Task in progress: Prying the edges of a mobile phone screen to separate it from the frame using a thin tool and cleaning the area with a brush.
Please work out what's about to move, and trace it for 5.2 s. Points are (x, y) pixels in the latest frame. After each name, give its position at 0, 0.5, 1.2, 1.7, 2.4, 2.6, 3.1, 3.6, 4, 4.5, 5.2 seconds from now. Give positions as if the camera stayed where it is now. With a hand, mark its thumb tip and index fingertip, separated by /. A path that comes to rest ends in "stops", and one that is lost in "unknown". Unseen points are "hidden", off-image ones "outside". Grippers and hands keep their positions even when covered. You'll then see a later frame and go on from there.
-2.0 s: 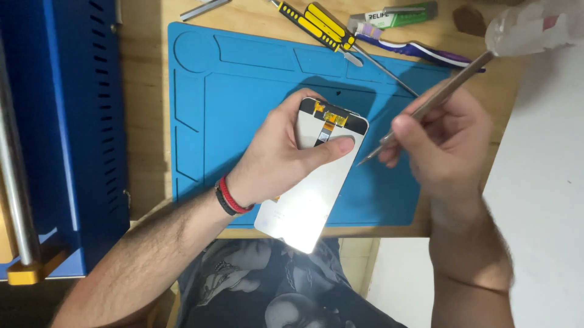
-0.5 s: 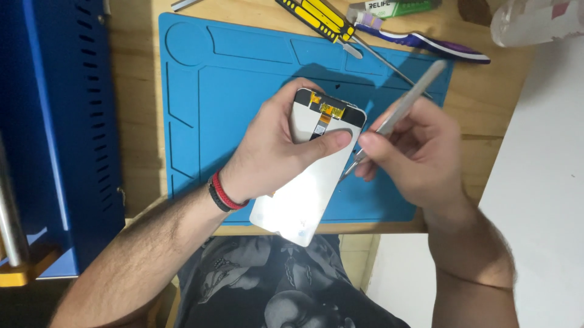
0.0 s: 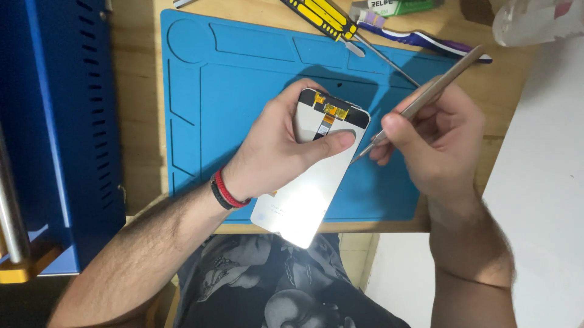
phone screen with flex cable: (312, 168) (311, 166) (311, 168) (310, 162) (305, 143) (306, 130) (342, 124) (346, 91) (337, 103) (338, 106) (333, 99)
thin metal scalpel: (418, 103) (401, 123) (394, 116) (410, 115) (436, 113) (385, 132) (416, 94) (444, 100) (423, 109) (389, 117) (388, 118)
left hand: (353, 137)/(333, 112) (351, 133)/(334, 109) (354, 139)/(334, 112) (349, 128)/(330, 103) (327, 99)/(313, 73) (309, 80)/(295, 65) (354, 197)/(335, 55) (355, 144)/(335, 73) (345, 130)/(329, 85) (345, 134)/(328, 90) (341, 126)/(322, 85)
right hand: (385, 117)/(396, 118) (365, 142)/(381, 137) (360, 136)/(375, 130) (369, 133)/(387, 130) (413, 122)/(415, 123) (360, 154)/(368, 145) (395, 95)/(403, 97) (431, 101)/(428, 101) (379, 128)/(398, 117) (352, 142)/(368, 129) (351, 142)/(369, 130)

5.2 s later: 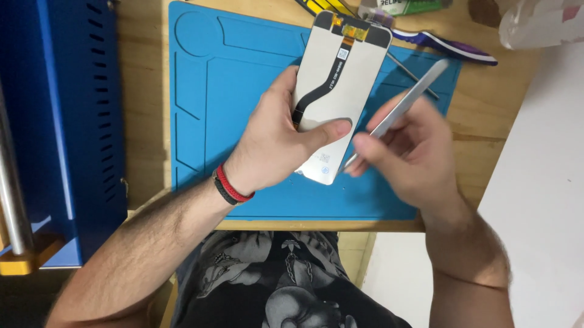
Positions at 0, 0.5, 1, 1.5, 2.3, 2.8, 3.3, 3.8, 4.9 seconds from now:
phone screen with flex cable: (339, 97) (340, 100) (339, 100) (341, 101) (345, 108) (348, 112) (347, 108) (344, 105) (332, 96)
thin metal scalpel: (394, 117) (427, 100) (397, 119) (429, 98) (462, 86) (424, 89) (391, 120) (421, 103) (374, 158)
left hand: (347, 124)/(328, 82) (349, 125)/(333, 83) (347, 124)/(328, 83) (350, 125)/(333, 82) (351, 137)/(340, 91) (354, 143)/(341, 100) (353, 140)/(343, 93) (350, 134)/(337, 91) (344, 119)/(327, 79)
right hand: (356, 140)/(375, 128) (384, 112)/(403, 108) (354, 143)/(375, 131) (383, 113)/(401, 107) (413, 92)/(430, 89) (380, 114)/(401, 98) (355, 151)/(369, 132) (377, 123)/(398, 114) (338, 184)/(350, 170)

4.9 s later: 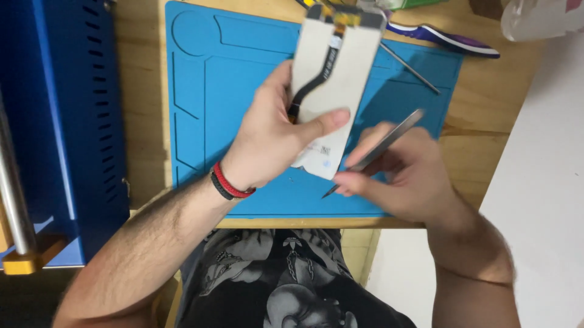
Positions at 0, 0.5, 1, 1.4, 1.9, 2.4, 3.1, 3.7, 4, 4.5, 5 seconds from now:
phone screen with flex cable: (331, 91) (297, 45) (342, 132) (331, 177) (317, 167) (309, 178) stops
thin metal scalpel: (374, 153) (446, 95) (488, 82) (406, 117) (420, 75) (430, 76) (434, 78) (429, 81) (433, 75) (431, 81) (432, 81)
left hand: (344, 115)/(325, 75) (325, 89)/(274, 27) (187, 97)/(335, 98) (361, 170)/(352, 141) (353, 146)/(335, 143) (351, 160)/(335, 160) (352, 158)/(333, 158) (354, 155)/(333, 157) (353, 155)/(331, 157) (354, 157)/(327, 158) (355, 160)/(327, 160)
right hand: (338, 180)/(350, 166) (430, 99)/(391, 120) (444, 99)/(426, 122) (386, 136)/(381, 148) (377, 102)/(387, 98) (370, 109)/(382, 106) (372, 119)/(387, 111) (373, 128)/(384, 123) (373, 120)/(387, 112) (371, 127)/(385, 120) (374, 127)/(386, 120)

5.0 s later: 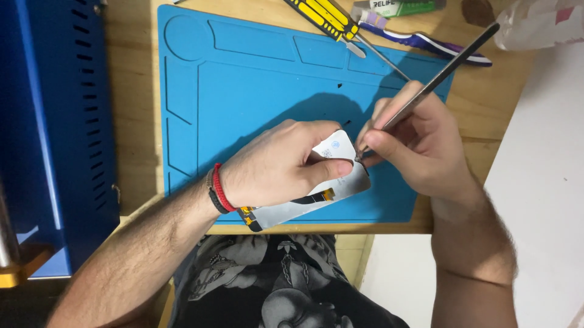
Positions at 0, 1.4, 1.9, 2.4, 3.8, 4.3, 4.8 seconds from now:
phone screen with flex cable: (305, 182) (303, 185) (304, 182) (303, 182) (311, 157) stops
thin metal scalpel: (427, 89) (421, 90) (419, 90) (428, 86) (452, 73) (453, 75) (457, 79)
left hand: (351, 166)/(323, 166) (348, 170)/(327, 168) (351, 166)/(323, 165) (349, 163)/(310, 158) (338, 124)/(329, 127) (352, 131)/(332, 118) (350, 126)/(327, 118)
right hand: (369, 134)/(382, 127) (364, 136)/(377, 130) (365, 137)/(380, 132) (371, 131)/(385, 122) (403, 112)/(414, 105) (393, 108)/(400, 107) (383, 108)/(395, 109)

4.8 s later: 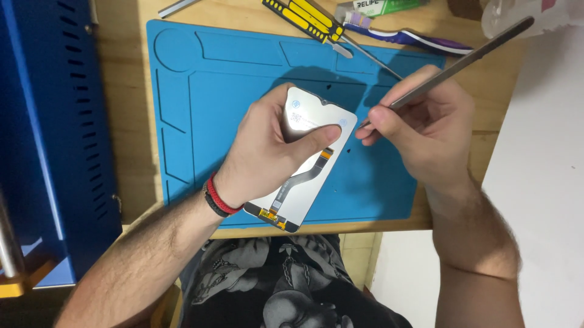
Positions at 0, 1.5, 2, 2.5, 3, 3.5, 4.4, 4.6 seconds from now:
phone screen with flex cable: (301, 159) (302, 159) (301, 157) (282, 143) (275, 99) (288, 101) (292, 77) (301, 82)
thin metal scalpel: (442, 77) (431, 73) (426, 88) (432, 59) (372, 118) (377, 109) stops
purple and white toothbrush: (412, 36) (412, 36) (412, 36) (412, 36) (412, 36) (408, 36) (408, 114) (391, 117)
left hand: (338, 128)/(315, 121) (337, 126)/(315, 117) (334, 123)/(313, 112) (303, 94)/(289, 80) (281, 56)/(252, 34) (314, 91)/(268, 29) (314, 96)/(268, 13) (319, 94)/(294, 43)
right hand: (369, 109)/(382, 109) (364, 108)/(377, 107) (361, 113)/(376, 111) (375, 105)/(400, 87) (369, 188)/(372, 141) (390, 44)/(391, 23) (415, 115)/(385, 107) (385, 127)/(375, 112)

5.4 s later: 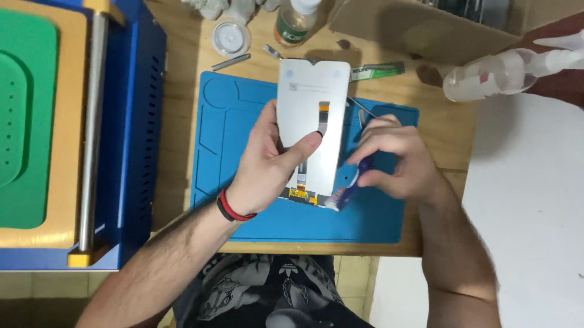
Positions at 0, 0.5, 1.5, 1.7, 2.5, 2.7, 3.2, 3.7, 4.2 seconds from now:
phone screen with flex cable: (310, 133) (313, 137) (317, 159) (312, 151) (313, 177) (316, 183) (324, 186) (324, 186) (315, 174)
purple and white toothbrush: (361, 171) (379, 135) (374, 156) (385, 137) (376, 161) (382, 141) (379, 160) (402, 154) (407, 122)
left hand: (318, 134)/(309, 102) (322, 136)/(313, 105) (326, 158)/(318, 120) (321, 153)/(313, 119) (329, 153)/(316, 122) (332, 158)/(325, 128) (338, 172)/(323, 148) (340, 173)/(325, 148) (333, 160)/(313, 136)
right hand: (356, 180)/(356, 159) (362, 147)/(364, 136) (363, 161)/(363, 148) (368, 144)/(375, 132) (362, 180)/(368, 158) (370, 165)/(373, 145) (386, 166)/(377, 150) (408, 156)/(392, 142) (388, 136)/(388, 125)

